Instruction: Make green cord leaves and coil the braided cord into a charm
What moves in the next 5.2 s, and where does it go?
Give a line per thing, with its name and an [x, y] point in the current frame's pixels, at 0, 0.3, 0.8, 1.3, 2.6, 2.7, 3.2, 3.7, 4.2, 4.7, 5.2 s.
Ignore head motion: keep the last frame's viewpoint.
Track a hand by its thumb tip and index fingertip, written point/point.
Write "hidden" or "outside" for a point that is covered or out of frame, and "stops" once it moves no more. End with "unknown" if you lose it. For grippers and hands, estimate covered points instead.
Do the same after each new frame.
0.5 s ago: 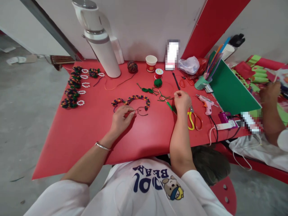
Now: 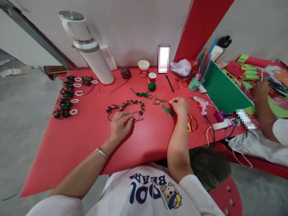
multicolored braided cord: [127, 103] [127, 104] [123, 101] [123, 100] [120, 103] [120, 103] [121, 102] [122, 104] [124, 104] [122, 103] [121, 101]
needle with short dark cord: [158, 101] [158, 101] [158, 101] [157, 100] [146, 112] [147, 112] [155, 111] [151, 112] [159, 111] [142, 105] [150, 103]
left hand: [132, 117]/[134, 117] [147, 123]/[150, 122] [146, 113]/[147, 112] [146, 111]/[147, 111] [141, 106]/[143, 108] [139, 104]/[141, 107] [136, 106]/[138, 105] [152, 112]/[156, 104] [136, 109]/[140, 109] [119, 114]/[121, 115] [138, 127]/[139, 129]
right hand: [171, 101]/[171, 102] [170, 104]/[171, 105] [167, 109]/[167, 108] [161, 100]/[158, 99] [149, 114]/[145, 115] [151, 114]/[148, 114] [156, 106]/[156, 108] [151, 112]/[150, 111] [159, 106]/[159, 106] [140, 102]/[141, 104] [150, 97]/[150, 99]

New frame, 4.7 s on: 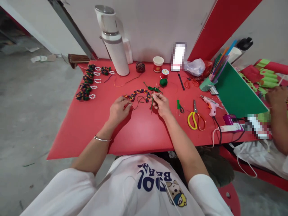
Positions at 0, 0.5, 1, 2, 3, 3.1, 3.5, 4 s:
needle with short dark cord: [153, 98] [161, 97] [161, 97] [157, 100] [160, 100] [160, 99] [155, 102] [154, 103]
left hand: [131, 104]/[133, 105] [148, 118]/[148, 119] [146, 117]/[148, 116] [136, 118]/[136, 120] [157, 107]/[155, 105] [157, 106]/[155, 106] [154, 104]/[152, 106] [153, 104]/[153, 105]
right hand: [152, 94]/[153, 97] [161, 92]/[161, 94] [161, 93]/[161, 94] [155, 101]/[153, 98] [154, 104]/[154, 107] [155, 103]/[155, 106] [158, 97]/[156, 102] [154, 104]/[154, 98]

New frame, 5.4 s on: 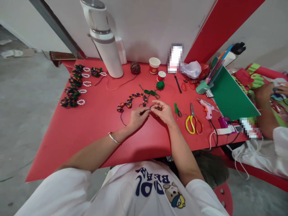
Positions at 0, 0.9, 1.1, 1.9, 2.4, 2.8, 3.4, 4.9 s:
left hand: [149, 110]/[152, 110] [147, 110]/[148, 112] [148, 109]/[148, 110] [147, 107]/[146, 110] [147, 107]/[146, 110] [145, 104]/[143, 107] [147, 105]/[145, 109] [153, 111]/[149, 113]
right hand: [151, 109]/[151, 102] [150, 111]/[150, 105] [150, 110]/[151, 105] [149, 112]/[149, 107] [148, 109]/[148, 111] [148, 109]/[149, 110] [144, 112]/[146, 110] [153, 105]/[151, 104]

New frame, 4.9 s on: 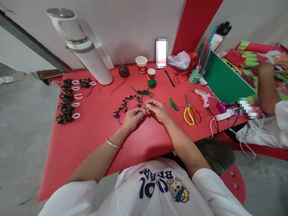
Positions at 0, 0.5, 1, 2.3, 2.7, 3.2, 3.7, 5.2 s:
yellow-handled scissors: [189, 112] [189, 112] [189, 112] [187, 110] [188, 112] [168, 130] [163, 134] [179, 126]
needle with short dark cord: [146, 107] [147, 104] [146, 105] [150, 103] [150, 103] [151, 103] stops
left hand: [148, 111]/[145, 113] [146, 109]/[143, 111] [142, 107]/[141, 109] [146, 110]/[145, 111] [146, 109]/[144, 110] [148, 111]/[147, 111] [151, 115]/[149, 115] [151, 114]/[149, 114]
right hand: [146, 105]/[145, 104] [144, 107]/[143, 107] [144, 106]/[146, 108] [187, 114]/[189, 110] [192, 119]/[196, 108] [163, 128]/[167, 113] [156, 133]/[159, 119] [169, 125]/[171, 114]

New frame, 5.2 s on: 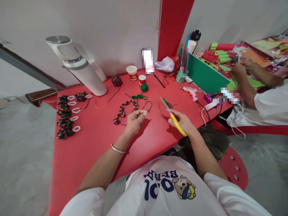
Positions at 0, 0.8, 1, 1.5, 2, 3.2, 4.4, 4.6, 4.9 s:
yellow-handled scissors: [174, 118] [163, 126] [171, 116] [168, 119] [184, 106] [182, 99] stops
left hand: [148, 113]/[146, 114] [149, 114]/[147, 116] [148, 113]/[146, 115] [149, 114]/[147, 115] [146, 111]/[144, 112] [143, 109]/[143, 111] [146, 109]/[144, 112] [147, 110]/[146, 112] [148, 111]/[146, 113]
right hand: [165, 120]/[165, 111] [158, 129]/[157, 118] [163, 120]/[163, 113] [161, 124]/[161, 116] [184, 108]/[187, 104] [143, 110]/[142, 103] [144, 108]/[143, 110] stops

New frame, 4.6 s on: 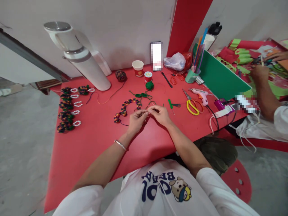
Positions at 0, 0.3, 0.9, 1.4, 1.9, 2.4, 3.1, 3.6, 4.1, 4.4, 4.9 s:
left hand: [151, 112]/[149, 113] [151, 114]/[149, 115] [149, 113]/[148, 114] [148, 112]/[146, 114] [145, 110]/[145, 111] [144, 109]/[143, 111] [147, 110]/[146, 112] [145, 109]/[145, 111] stops
right hand: [148, 110]/[147, 111] [147, 110]/[146, 112] [197, 103]/[205, 99] [181, 100]/[183, 96] [145, 111]/[144, 110] [145, 112]/[146, 113] [149, 105]/[149, 105] [144, 109]/[145, 106] [156, 101]/[156, 100] [156, 103]/[156, 103] [153, 111]/[152, 109]

